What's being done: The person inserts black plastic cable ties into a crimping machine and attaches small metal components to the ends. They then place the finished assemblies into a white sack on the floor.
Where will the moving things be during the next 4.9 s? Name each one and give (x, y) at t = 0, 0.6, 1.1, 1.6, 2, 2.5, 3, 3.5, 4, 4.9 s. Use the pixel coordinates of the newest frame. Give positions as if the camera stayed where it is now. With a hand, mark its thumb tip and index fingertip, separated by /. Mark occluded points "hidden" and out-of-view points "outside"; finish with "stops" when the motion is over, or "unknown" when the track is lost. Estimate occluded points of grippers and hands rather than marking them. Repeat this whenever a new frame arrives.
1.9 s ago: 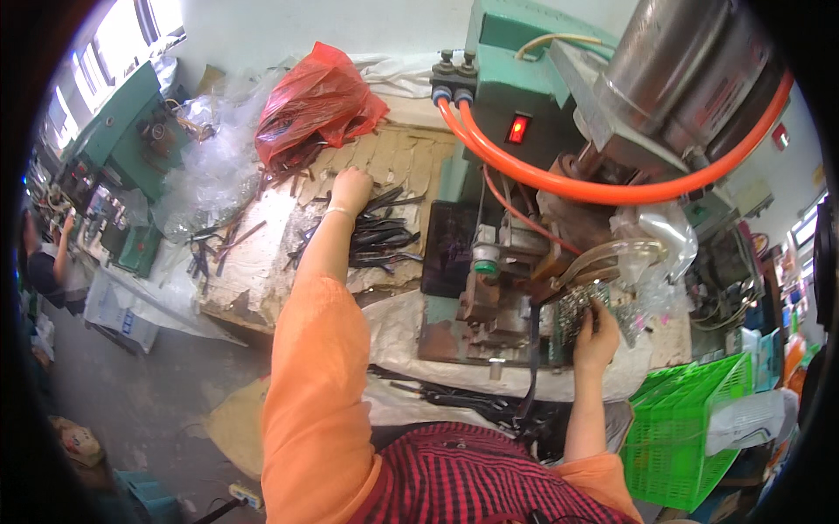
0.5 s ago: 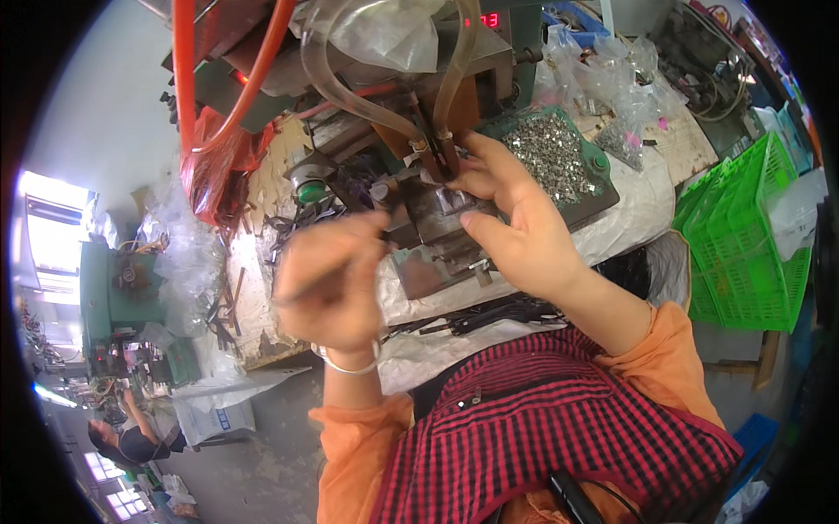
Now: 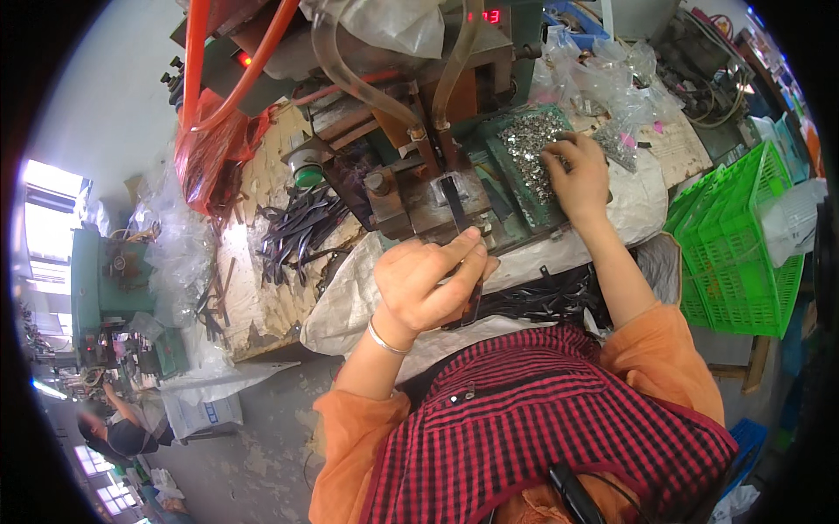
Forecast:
black plastic strip: hidden hidden hidden (336, 244) (302, 219) (507, 222) (535, 214) (527, 198) (527, 198) hidden
black plastic strip: hidden hidden hidden hidden hidden hidden hidden hidden (314, 185) (467, 242)
left hand: (487, 260)/(484, 252) (318, 257)/(319, 251) (331, 221)/(330, 215) (302, 233)/(312, 239) (327, 187)/(319, 186) (496, 245)/(486, 242) (469, 307)/(462, 291) (366, 203)/(364, 203) (326, 198)/(317, 192) (480, 261)/(480, 248)
right hand: (545, 156)/(548, 149) (551, 139)/(548, 128) (559, 145)/(556, 134) (462, 171)/(473, 140) (456, 178)/(462, 134) (562, 159)/(564, 146) (566, 143)/(569, 134) (563, 145)/(562, 135) (576, 163)/(576, 149) (563, 176)/(568, 155)

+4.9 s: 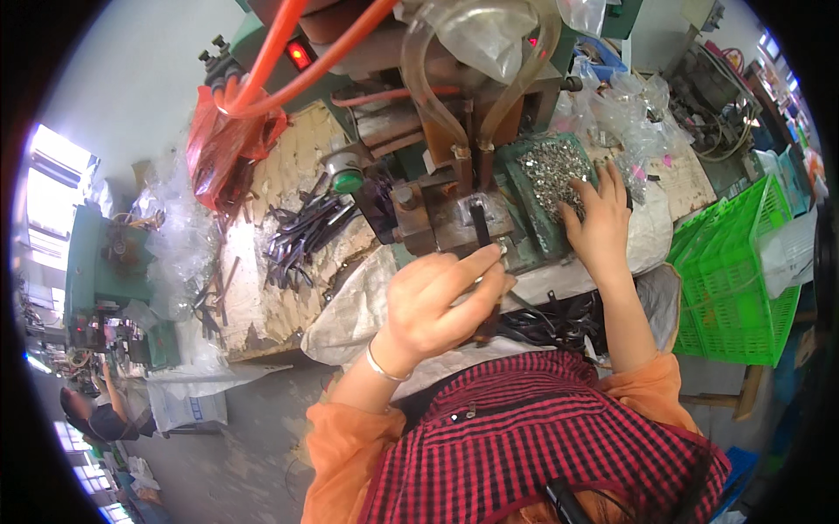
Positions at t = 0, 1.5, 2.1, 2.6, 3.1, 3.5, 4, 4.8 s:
black plastic strip: hidden (261, 215) (321, 241) (460, 264) (489, 257) (494, 280) stops
left hand: (497, 282)/(501, 268) (268, 228)/(269, 220) (319, 237)/(321, 233) (466, 276)/(461, 265) (505, 265)/(501, 261) (326, 212)/(327, 203) (331, 235)/(321, 235) (306, 246)/(311, 243)
right hand: (574, 203)/(580, 183) (569, 193)/(569, 184) (488, 194)/(497, 164) (549, 201)/(550, 175) (541, 196)/(546, 189) (587, 177)/(583, 165) (558, 165)/(554, 157) (481, 196)/(492, 162)

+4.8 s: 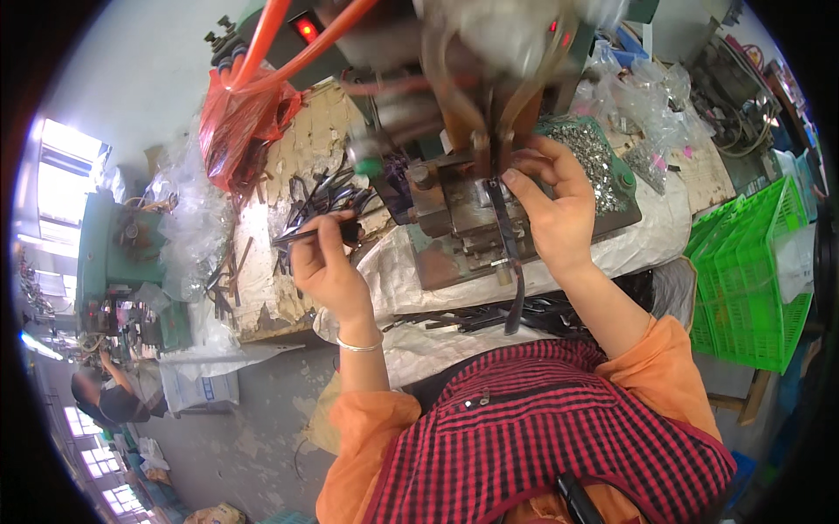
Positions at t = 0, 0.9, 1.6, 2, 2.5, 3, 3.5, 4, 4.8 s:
black plastic strip: (317, 232) (508, 235) (517, 251) (517, 251) (517, 251) hidden hidden hidden hidden
black plastic strip: hidden hidden hidden (297, 208) (350, 229) (503, 247) (512, 245) stops
left hand: (324, 219)/(329, 216) (525, 258)/(520, 252) (330, 207)/(329, 211) (287, 204)/(293, 197) (332, 222)/(339, 216) (504, 250)/(503, 241) (508, 258)/(513, 245) (310, 231)/(312, 225) (358, 210)/(358, 214)
right hand: (506, 175)/(518, 141) (587, 157)/(591, 153) (605, 169)/(602, 159) (621, 199)/(620, 189) (509, 174)/(518, 143) (542, 179)/(540, 151) (550, 148)/(553, 142) (600, 146)/(594, 136) (513, 175)/(520, 153)

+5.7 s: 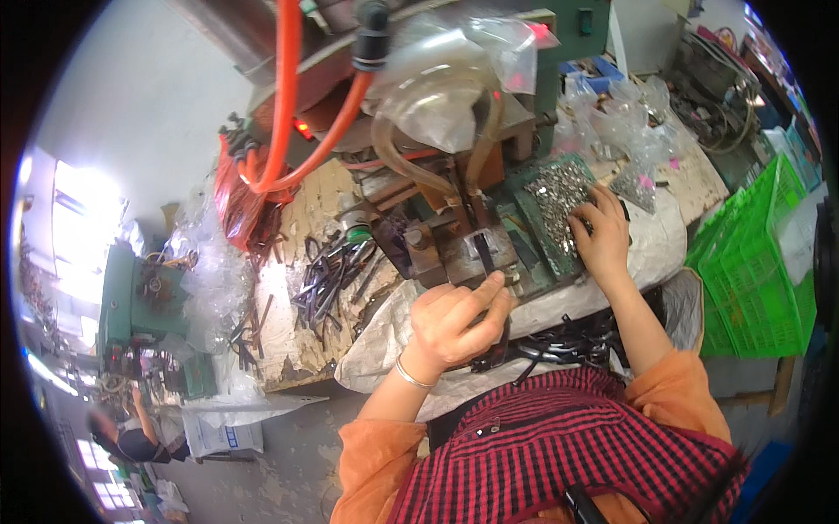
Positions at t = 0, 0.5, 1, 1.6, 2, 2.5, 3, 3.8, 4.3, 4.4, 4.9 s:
black plastic strip: (496, 288) (500, 281) (504, 298) (504, 298) (504, 298) (505, 288) (573, 299) stops
black plastic strip: hidden hidden hidden hidden (395, 280) (371, 261) (501, 283) (502, 290) stops
left hand: (508, 296)/(508, 293) (502, 298)/(508, 289) (380, 280)/(376, 271) (385, 269)/(373, 263) (395, 286)/(385, 279) (378, 265)/(375, 263) (516, 309)/(513, 301) (361, 260)/(361, 254) (369, 264)/(365, 260) (370, 265)/(366, 261) (339, 271)/(335, 272)
right hand: (577, 220)/(581, 211) (565, 223)/(573, 209) (569, 213)/(573, 211) (563, 203)/(567, 203) (524, 218)/(520, 208) (487, 236)/(493, 191) (584, 228)/(590, 219) (569, 197)/(566, 191) (568, 205)/(565, 196) (592, 214)/(589, 206) (502, 221)/(512, 185)

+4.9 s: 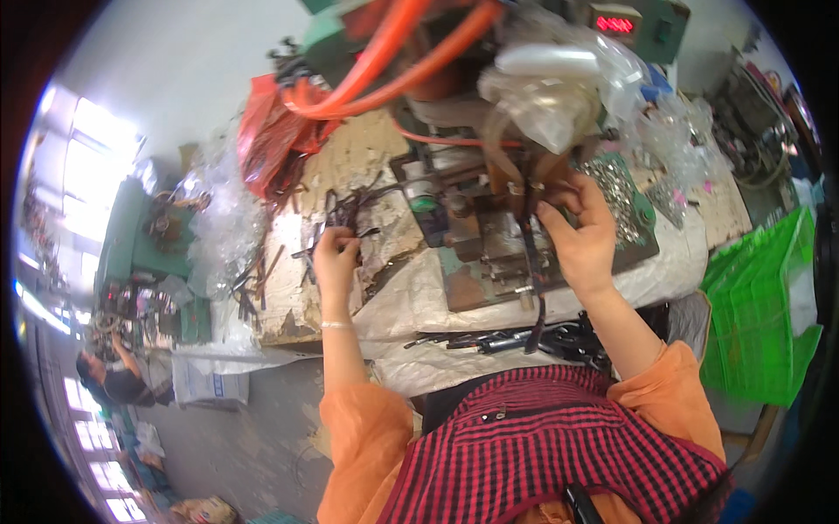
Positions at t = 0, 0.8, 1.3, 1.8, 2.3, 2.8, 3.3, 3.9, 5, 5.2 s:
black plastic strip: (336, 242) (529, 273) (543, 271) (543, 271) (543, 271) (530, 277) hidden hidden hidden hidden
black plastic strip: hidden hidden hidden (325, 207) (394, 250) (354, 259) (532, 272) stops
black plastic strip: hidden hidden hidden hidden hidden hidden hidden hidden (337, 242) (377, 246)
left hand: (353, 237)/(348, 237) (545, 288)/(545, 281) (412, 244)/(410, 233) (342, 212)/(336, 197) (374, 234)/(401, 243) (381, 229)/(378, 218) (539, 293)/(544, 283) (400, 246)/(392, 238) (331, 225)/(350, 226) (363, 236)/(377, 235)
right hand: (537, 208)/(552, 173) (611, 211)/(615, 201) (628, 205)/(632, 195) (614, 203)/(611, 198) (586, 217)/(586, 200) (526, 212)/(537, 174) (603, 216)/(609, 205) (627, 210)/(627, 202) (553, 210)/(557, 189) (534, 212)/(545, 184)

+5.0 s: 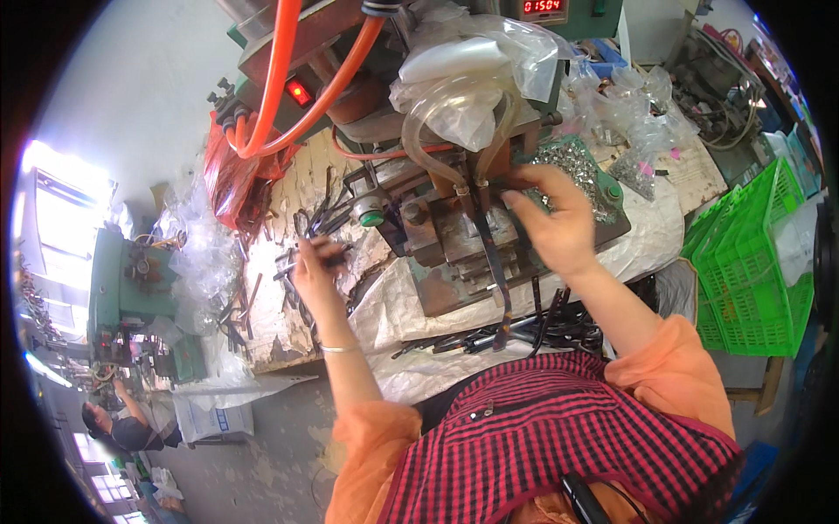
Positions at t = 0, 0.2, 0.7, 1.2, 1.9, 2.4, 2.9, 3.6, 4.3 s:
black plastic strip: (315, 259) (352, 259) (489, 265) (531, 251) (562, 226) (534, 245) (497, 271) hidden hidden
black plastic strip: hidden hidden hidden hidden (346, 203) (337, 211) (321, 227) (514, 252) (534, 248)
left hand: (304, 244)/(322, 242) (334, 251)/(348, 248) (495, 277)/(493, 275) (509, 283)/(511, 275) (340, 227)/(331, 224) (354, 230)/(358, 231) (371, 204)/(342, 202) (514, 266)/(509, 268) (311, 299)/(308, 295)
right hand: (513, 201)/(515, 181) (495, 206)/(503, 177) (519, 215)/(514, 181) (571, 188)/(575, 178) (589, 167)/(586, 155) (537, 175)/(537, 154) (482, 208)/(479, 171) (584, 177)/(585, 170) (575, 179)/(572, 169)

